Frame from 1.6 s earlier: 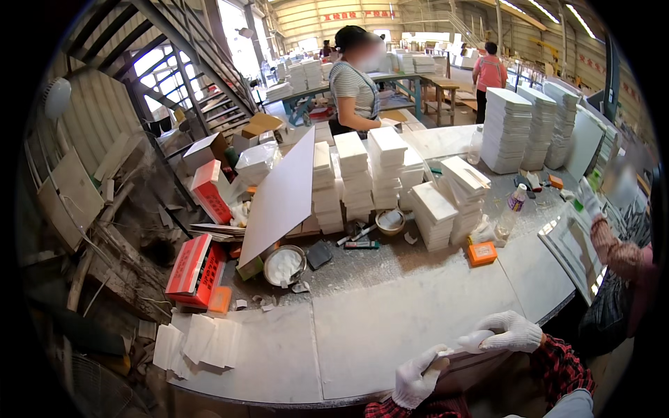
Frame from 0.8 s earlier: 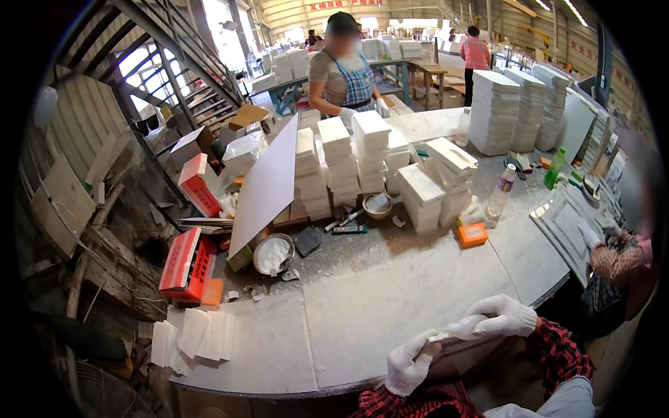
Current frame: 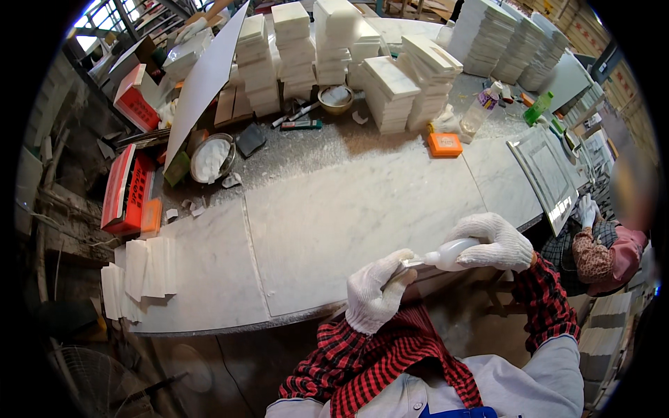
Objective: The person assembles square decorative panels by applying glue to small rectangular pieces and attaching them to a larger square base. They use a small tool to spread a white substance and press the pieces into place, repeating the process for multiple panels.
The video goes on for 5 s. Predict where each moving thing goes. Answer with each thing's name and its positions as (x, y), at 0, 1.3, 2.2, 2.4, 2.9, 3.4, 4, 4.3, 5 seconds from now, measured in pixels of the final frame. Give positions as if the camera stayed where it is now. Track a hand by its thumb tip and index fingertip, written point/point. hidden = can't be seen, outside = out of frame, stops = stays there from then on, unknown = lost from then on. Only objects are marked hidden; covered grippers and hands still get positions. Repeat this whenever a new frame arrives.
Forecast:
small white glue bottle: (452, 254) (453, 252) (453, 251) (452, 251) (453, 250) (454, 250) (455, 249) (457, 235) (356, 135)
square marble panel with gray inlay: (423, 282) (419, 281) (420, 280) (419, 281) (419, 280) (420, 280) (420, 280) (420, 276) (406, 276)
left hand: (412, 272)/(407, 254) (407, 272)/(393, 236) (410, 270)/(373, 229) (411, 271)/(372, 230) (412, 269)/(373, 230) (412, 270)/(372, 230) (410, 270)/(373, 229) (412, 271)/(373, 231) (415, 265)/(391, 232)
right hand: (460, 263)/(450, 245) (458, 262)/(449, 242) (459, 261)/(452, 241) (458, 261)/(451, 240) (459, 259)/(452, 240) (461, 261)/(454, 238) (462, 261)/(453, 238) (464, 244)/(457, 224) (351, 143)/(352, 135)

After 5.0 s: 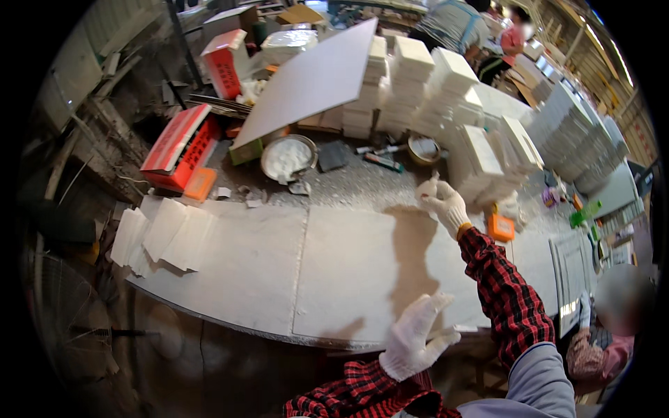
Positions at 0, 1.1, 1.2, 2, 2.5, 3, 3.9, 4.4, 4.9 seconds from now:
square marble panel with gray inlay: (444, 340) hidden hidden (445, 339) (460, 332) stops
flat metal scraper blade: (300, 172) (302, 172) (305, 169) (336, 165) (481, 278) (478, 315) (479, 315) (477, 317) (466, 319)
left hand: (454, 332)/(447, 298) (461, 336)/(451, 301) (462, 336)/(449, 299) (460, 337)/(453, 312) (451, 338)/(442, 301) (448, 337)/(438, 302) stops
right hand: (424, 198)/(426, 190) (311, 166)/(311, 162) (316, 164)/(311, 163) (361, 158)/(352, 159) (507, 261)/(492, 261) (508, 302)/(495, 301) (514, 315)/(503, 303) (507, 300)/(493, 301) (494, 301)/(481, 301)

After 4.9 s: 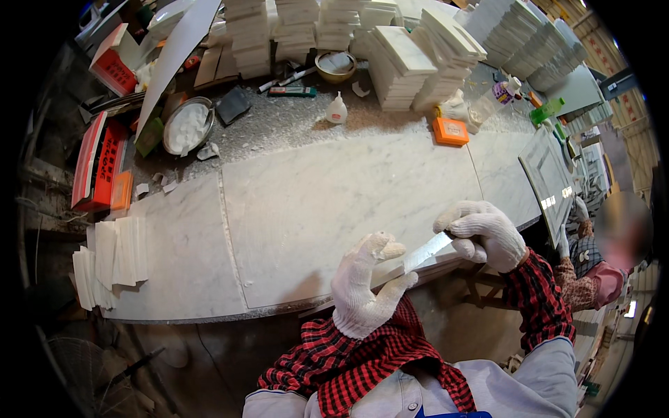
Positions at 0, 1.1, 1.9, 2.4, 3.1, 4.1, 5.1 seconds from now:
square marble panel with gray inlay: (423, 274) (383, 290) (389, 288) (422, 268) (424, 270) (425, 271) (422, 279)
flat metal scraper blade: (428, 251) (213, 125) (216, 119) (408, 194) (435, 245) (436, 250) (435, 258)
left hand: (408, 275)/(380, 235) (415, 263)/(398, 238) (421, 279)/(409, 251) (406, 278)/(387, 247) (409, 278)/(386, 244) (406, 276)/(390, 252) (404, 277)/(390, 247)
right hand: (458, 226)/(440, 228) (230, 112)/(226, 113) (241, 107)/(232, 110) (443, 171)/(424, 175) (473, 227)/(455, 226) (478, 241)/(461, 233) (470, 237)/(451, 238)

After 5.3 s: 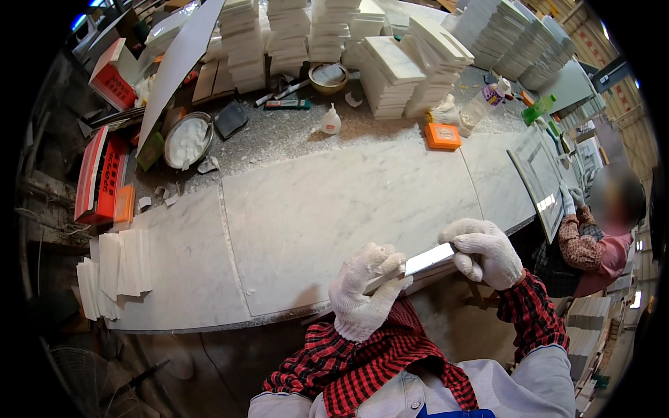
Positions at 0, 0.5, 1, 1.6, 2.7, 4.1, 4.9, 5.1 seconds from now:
small white glue bottle: (330, 121) (330, 121) hidden hidden (465, 246) (447, 254) stops
square marble panel with gray inlay: (418, 280) (421, 273) (406, 284) (394, 279) (418, 268) stops
flat metal scraper blade: (429, 259) (446, 245) (236, 116) (196, 151) stops
left hand: (400, 280)/(382, 251) (408, 277)/(391, 256) (410, 267)/(398, 248) (413, 269)/(406, 257) (403, 276)/(389, 253) (394, 268)/(372, 238) (403, 263)/(367, 240) (402, 262)/(366, 239)
right hand: (461, 238)/(443, 239) (475, 221)/(459, 227) (251, 127)/(246, 130) (288, 115)/(285, 107) (470, 257)/(459, 240) (450, 261)/(449, 249) stops

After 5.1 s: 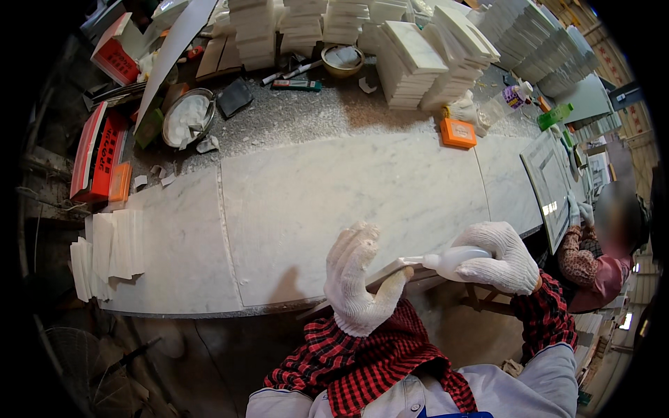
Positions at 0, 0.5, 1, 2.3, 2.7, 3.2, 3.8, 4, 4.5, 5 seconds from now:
small white glue bottle: (456, 261) (460, 257) (383, 142) (327, 126) stops
square marble panel with gray inlay: (420, 279) (421, 278) (418, 267) (407, 282) (391, 272) (391, 278) (393, 295) (382, 296) (336, 291) (330, 275)
left hand: (406, 267)/(371, 241) (404, 267)/(371, 239) (397, 254)/(364, 222) (376, 206)/(337, 180) (317, 213)/(296, 191) (295, 350)/(294, 335) (295, 328)/(304, 307) (261, 314)/(274, 312) (265, 363)/(288, 349) (248, 342)/(265, 324)
right hand: (458, 272)/(456, 255) (463, 263)/(457, 248) (385, 153)/(385, 138) (478, 283)/(479, 279) (448, 291)/(435, 294) (449, 298)/(438, 296) (442, 324)/(432, 317) (419, 334)/(410, 323) (306, 358)/(297, 355) (426, 330)/(418, 326)

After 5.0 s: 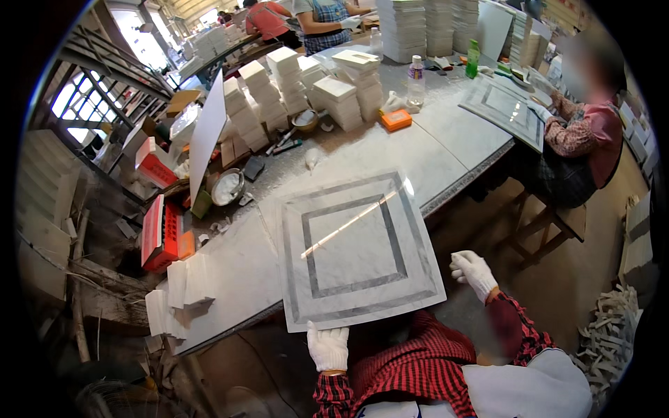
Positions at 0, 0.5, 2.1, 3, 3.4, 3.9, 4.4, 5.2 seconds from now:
small white glue bottle: (313, 158) (313, 158) (317, 137) stops
square marble panel with gray inlay: (353, 248) (328, 256) (317, 263) (317, 247) (321, 255) (322, 258) (318, 240) (318, 240)
flat metal scraper blade: hidden hidden hidden hidden hidden (232, 183) (383, 231) (436, 213)
left hand: (306, 324)/(321, 313) (281, 325)/(290, 311) (340, 325)/(335, 328) (387, 246)/(374, 243) (341, 311)/(337, 310) (309, 311)/(312, 315) (368, 230)/(372, 234) (431, 231)/(428, 228)
right hand: (451, 257)/(446, 262) (396, 311)/(399, 307) (322, 146)/(320, 137) (423, 150)/(432, 159) (281, 192)/(275, 179) (245, 179)/(247, 179) (397, 230)/(398, 240) (440, 213)/(436, 214)

